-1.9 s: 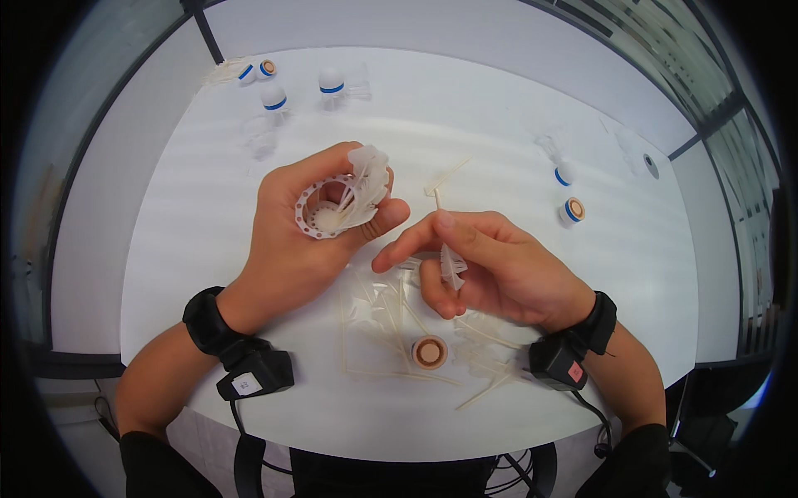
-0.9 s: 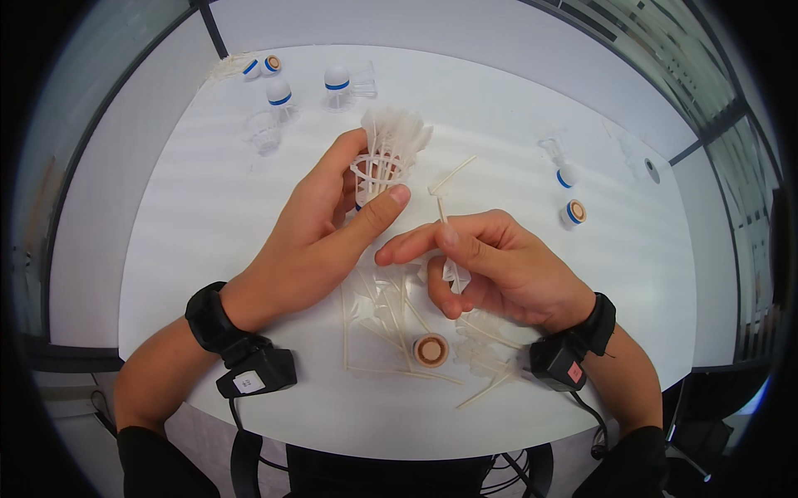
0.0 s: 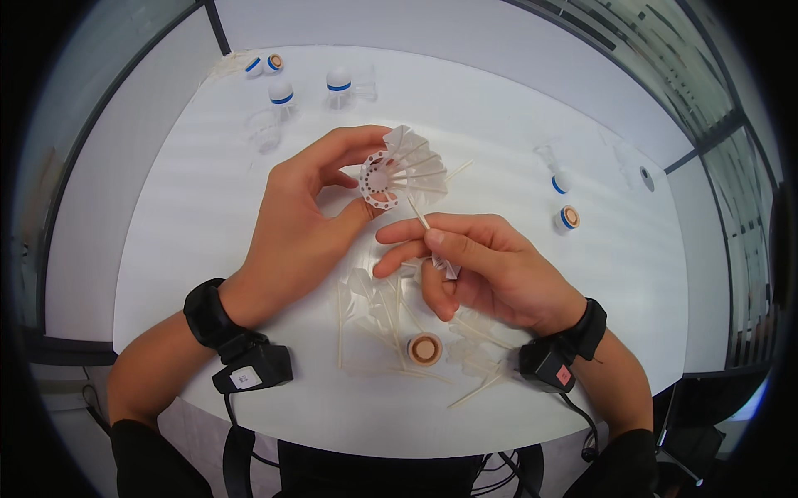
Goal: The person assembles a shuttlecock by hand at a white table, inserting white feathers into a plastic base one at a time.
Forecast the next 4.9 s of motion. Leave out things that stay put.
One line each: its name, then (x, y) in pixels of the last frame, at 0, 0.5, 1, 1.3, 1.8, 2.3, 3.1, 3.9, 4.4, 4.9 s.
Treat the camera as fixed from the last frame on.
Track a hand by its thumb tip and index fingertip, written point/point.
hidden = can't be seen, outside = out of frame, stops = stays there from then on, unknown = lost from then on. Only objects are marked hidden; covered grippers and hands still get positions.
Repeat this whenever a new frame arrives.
partly feathered shuttlecock: (399, 172) (383, 171) (374, 158) (372, 154) (390, 166) (392, 175) (401, 181) stops
white feather: (434, 242) (426, 231) (421, 224) (422, 224) (427, 229) (426, 233) (421, 227) (416, 229) (420, 228) (427, 227)
left hand: (370, 203)/(380, 135) (372, 192)/(381, 139) (363, 183)/(369, 133) (359, 173)/(367, 123) (369, 187)/(387, 131) (373, 185)/(386, 137) (380, 193)/(395, 148) (386, 196)/(394, 149) (386, 195)/(396, 149) (380, 193)/(394, 149)
right hand: (439, 225)/(385, 235) (439, 228)/(421, 286) (436, 228)/(395, 244) (442, 231)/(433, 286) (440, 235)/(453, 298) (439, 239)/(453, 302) (437, 233)/(428, 282) (428, 244)/(421, 275) (433, 244)/(424, 273) (438, 244)/(434, 276)

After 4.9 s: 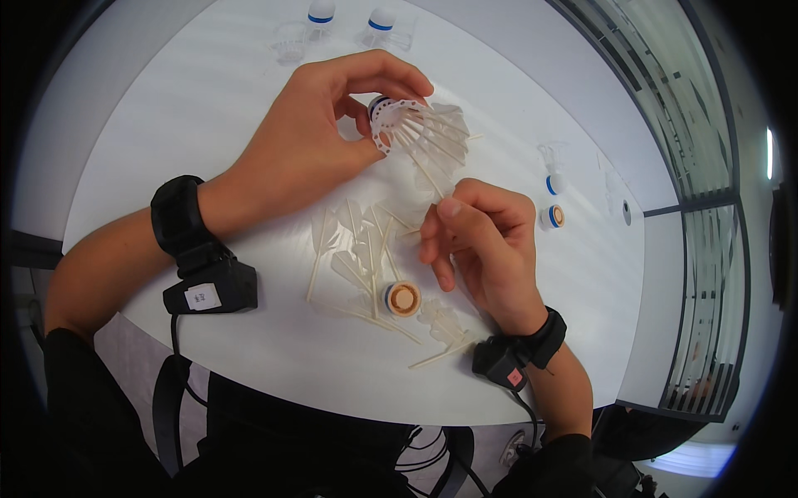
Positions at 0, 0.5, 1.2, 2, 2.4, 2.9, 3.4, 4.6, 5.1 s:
white feather: (434, 184) (434, 195) (430, 190) (427, 188) (425, 186) (423, 185) (417, 179) stops
left hand: (390, 138)/(419, 99) (394, 146)/(420, 111) (397, 153)/(418, 115) (392, 145)/(419, 107) (389, 145)/(418, 107) (391, 144)/(417, 105) (388, 143)/(417, 104) (388, 144)/(418, 97) (395, 144)/(422, 104)
right hand: (440, 205)/(427, 237) (433, 220)/(438, 234) (435, 214)/(422, 223) (426, 213)/(415, 222) (426, 210)/(415, 220) (422, 209)/(409, 219) (412, 213)/(412, 218) (420, 209)/(420, 202) (433, 200)/(414, 206)

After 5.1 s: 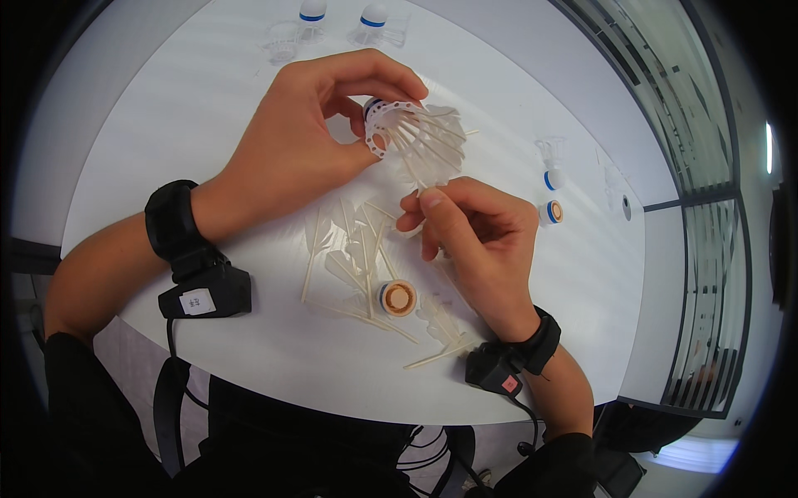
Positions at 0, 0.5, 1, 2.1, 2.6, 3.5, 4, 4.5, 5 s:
partly feathered shuttlecock: (413, 132) (419, 136) (394, 158) (357, 154) (385, 161) (402, 160) (386, 117) (381, 71) (366, 58)
white feather: (414, 176) (429, 164) (397, 186) hidden hidden hidden hidden hidden hidden
left hand: (387, 143)/(413, 102) (382, 146)/(406, 103) (377, 169)/(397, 128) (358, 173)/(374, 119) (368, 168)/(383, 119) (378, 168)/(391, 124) (365, 146)/(379, 93) (373, 120)/(373, 77) (365, 106)/(366, 71)
right hand: (425, 199)/(407, 205) (423, 186)/(408, 215) (411, 195)/(396, 222) outside/(311, 483) outside/(274, 481) outside/(401, 497) (456, 368)/(464, 343) (386, 346)/(383, 286) (366, 327)/(377, 290)

